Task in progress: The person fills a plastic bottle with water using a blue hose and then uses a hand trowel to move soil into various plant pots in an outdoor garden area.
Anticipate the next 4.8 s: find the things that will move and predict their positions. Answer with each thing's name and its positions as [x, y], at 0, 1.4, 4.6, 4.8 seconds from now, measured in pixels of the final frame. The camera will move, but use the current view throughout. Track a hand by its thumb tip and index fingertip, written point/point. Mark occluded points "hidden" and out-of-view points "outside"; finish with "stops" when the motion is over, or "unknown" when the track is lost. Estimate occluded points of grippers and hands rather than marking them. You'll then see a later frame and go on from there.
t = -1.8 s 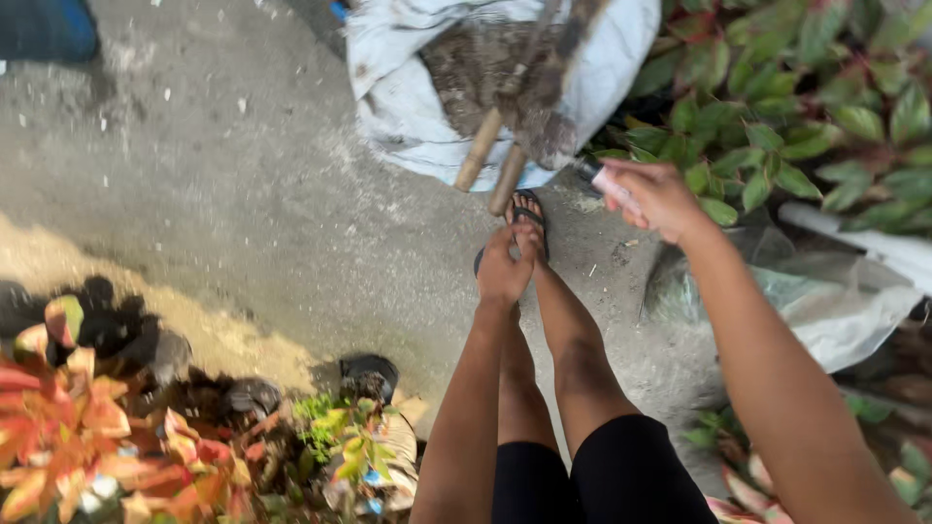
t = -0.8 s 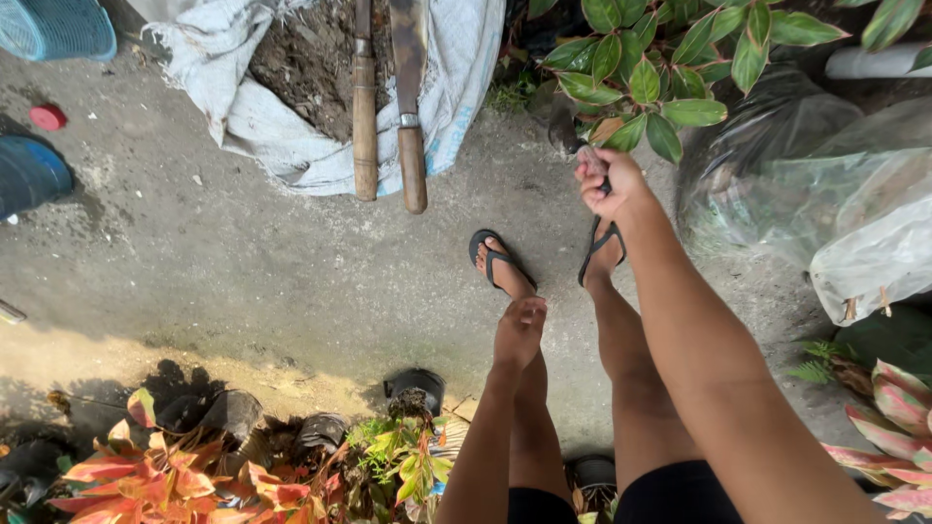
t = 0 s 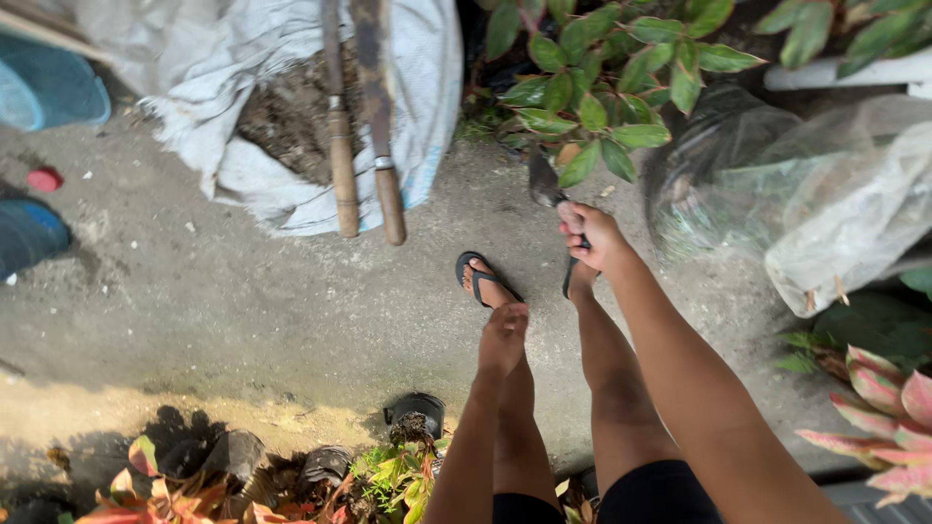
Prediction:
metal hand trowel with black and pink handle: [555, 195] [818, 256] hidden hidden
left hand: [523, 314]/[523, 308] [637, 294]/[632, 286] unknown
right hand: [574, 206]/[565, 216] [797, 286]/[795, 278] [732, 13]/outside [737, 24]/[750, 15]

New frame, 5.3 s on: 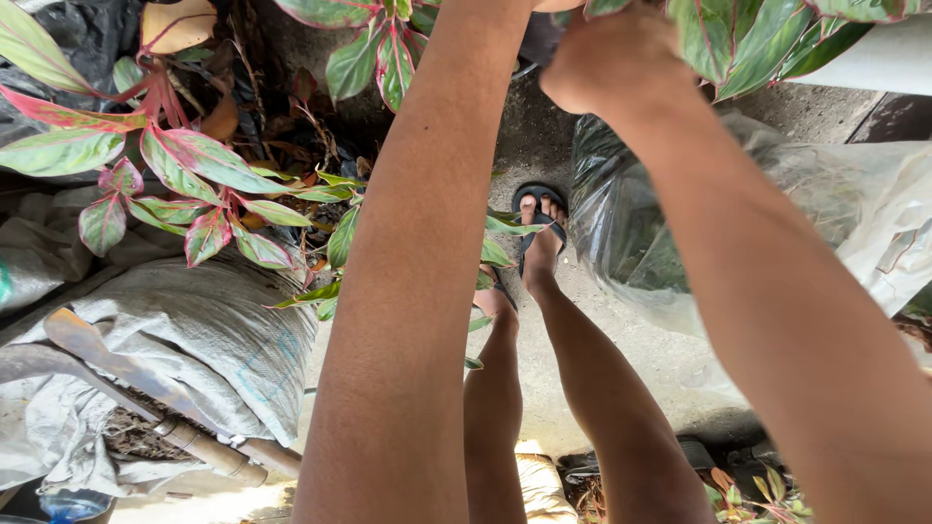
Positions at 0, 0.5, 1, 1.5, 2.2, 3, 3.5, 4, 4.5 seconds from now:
metal hand trowel with black and pink handle: [542, 44] [598, 171] [527, 328] [144, 476] [155, 457] [167, 438] [127, 486] [165, 522] [399, 396]
right hand: [579, 78]/[601, 52] [630, 210]/[631, 226] [569, 378]/[561, 328] [163, 496]/[190, 470] [189, 406]/[202, 400] [174, 454]/[183, 421] [137, 506]/[146, 466] outside/[198, 506] [479, 473]/[466, 411]

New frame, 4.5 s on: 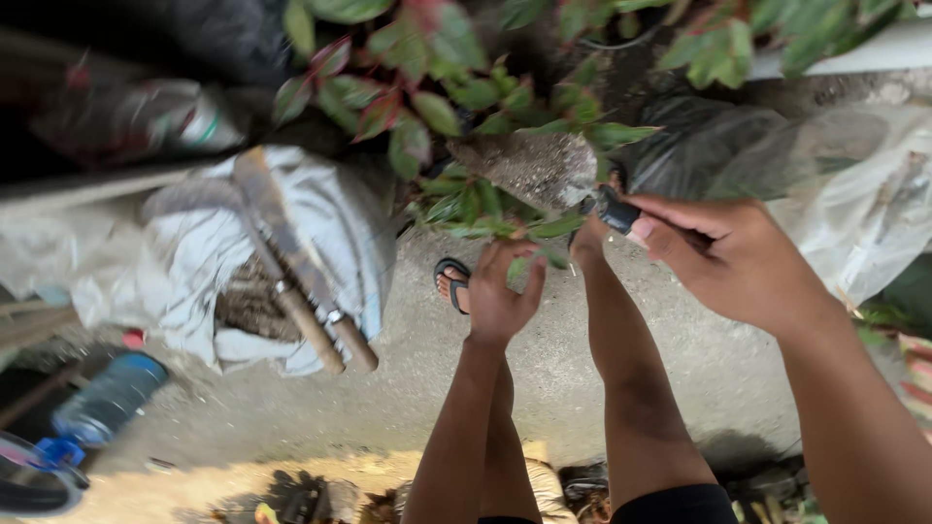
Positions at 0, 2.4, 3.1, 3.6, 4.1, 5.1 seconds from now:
metal hand trowel with black and pink handle: [580, 189] [668, 51] [637, 190] [334, 284] [267, 286] [282, 316]
left hand: [541, 259]/[535, 248] [660, 47]/[646, 42] [496, 191]/[494, 180] [387, 316]/[381, 317] [355, 344]/[339, 339] [403, 350]/[399, 350]
right hand: [641, 239]/[628, 205] [652, 90]/[663, 54] [663, 235]/[655, 216] [362, 308]/[360, 281] [285, 305]/[299, 299] [300, 324]/[304, 303]

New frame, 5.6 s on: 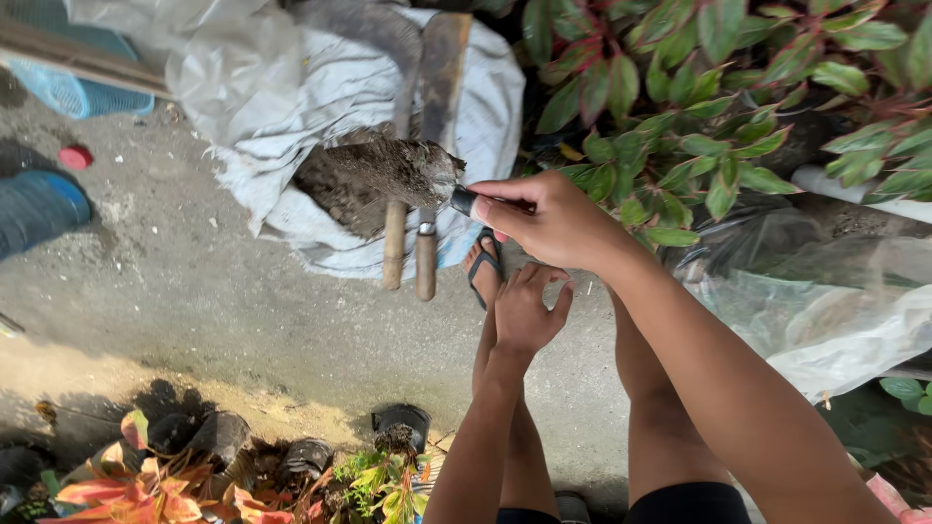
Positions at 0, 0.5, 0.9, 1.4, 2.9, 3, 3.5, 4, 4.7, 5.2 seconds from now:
metal hand trowel with black and pink handle: [443, 186] [613, 99] [674, 24] [627, 19] [714, 136] [686, 165] [402, 181] [386, 168] [472, 219] [834, 239]
left hand: [566, 287]/[560, 278] [610, 209]/[602, 181] [570, 96]/[565, 29] [550, 100]/[514, 46] [583, 177]/[557, 129] [579, 218]/[555, 179] [559, 292]/[535, 253] [517, 288]/[498, 258] [591, 334]/[582, 295] [664, 326]/[667, 303]
right hand: [478, 212]/[468, 192] [662, 142]/[640, 116] [709, 56]/[699, 42] [650, 49]/[653, 44] [741, 179]/[732, 157] [722, 195]/[714, 175] [429, 208]/[430, 195] [398, 188]/[405, 177] [510, 248]/[496, 226] [860, 298]/[838, 262]

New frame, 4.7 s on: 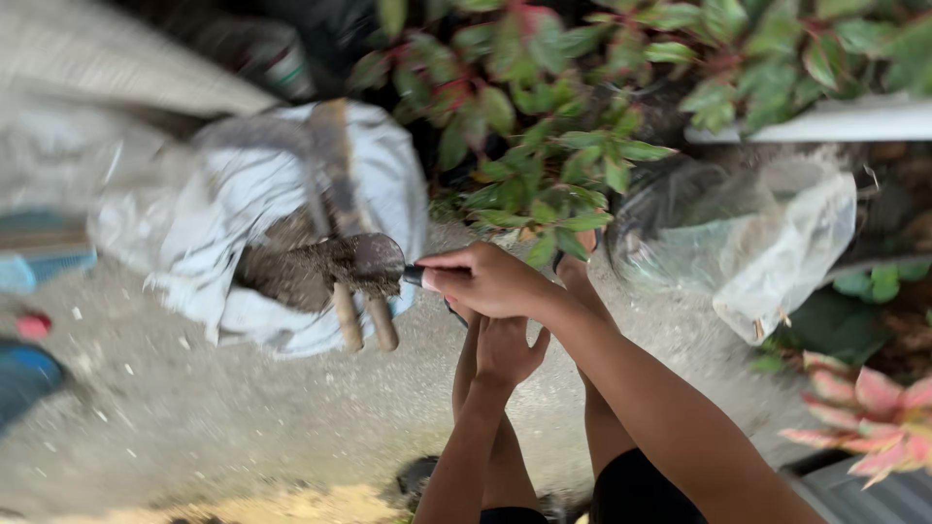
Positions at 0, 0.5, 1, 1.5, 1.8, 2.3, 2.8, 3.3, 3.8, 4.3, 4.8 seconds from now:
metal hand trowel with black and pink handle: [390, 268] [685, 188] [693, 220] [604, 245] [580, 219] [585, 205] [584, 218] [554, 240] [307, 247] [327, 237] [365, 277]
left hand: [546, 331]/[526, 299] [610, 302]/[606, 281] [504, 240]/[501, 197] [472, 196]/[482, 153] [487, 220]/[481, 198] [498, 227]/[494, 214] [511, 239]/[502, 212] [515, 290]/[504, 278] [505, 315]/[488, 297] [491, 320]/[483, 303] [510, 331]/[505, 316]
right hand: [429, 282]/[415, 266] [724, 228]/[700, 204] [727, 257]/[711, 235] [633, 267]/[621, 257] [602, 237]/[595, 234] [606, 220]/[594, 224] [597, 235]/[592, 234] [574, 269]/[571, 251] [326, 266]/[330, 258] [343, 245]/[344, 228] [394, 283]/[387, 266]

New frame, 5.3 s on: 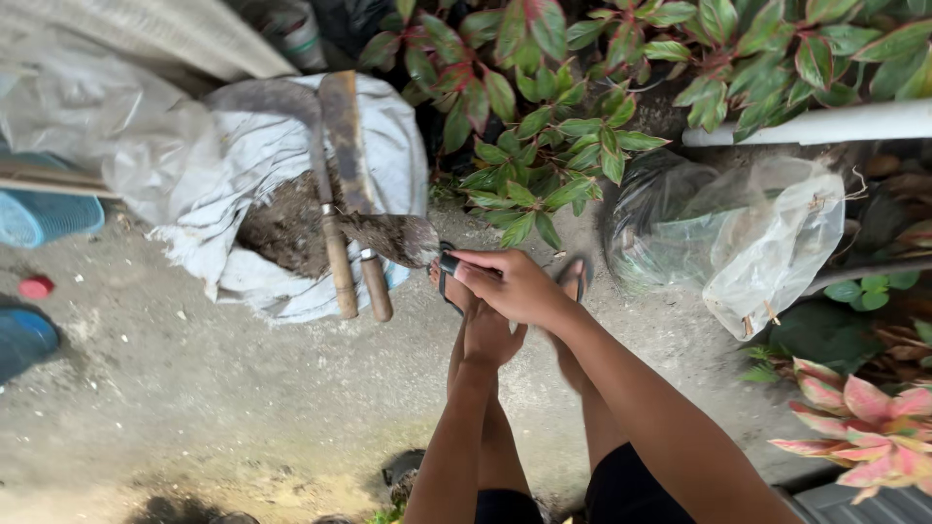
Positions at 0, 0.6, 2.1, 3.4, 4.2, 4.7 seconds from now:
metal hand trowel with black and pink handle: [425, 250] [575, 282] outside outside outside outside
left hand: [525, 321]/[509, 299] [546, 371]/[539, 360] outside [896, 346]/[896, 318] [889, 357]/[887, 316] outside
right hand: [463, 278]/[451, 255] [603, 311]/[586, 285] outside outside/[924, 482] outside outside

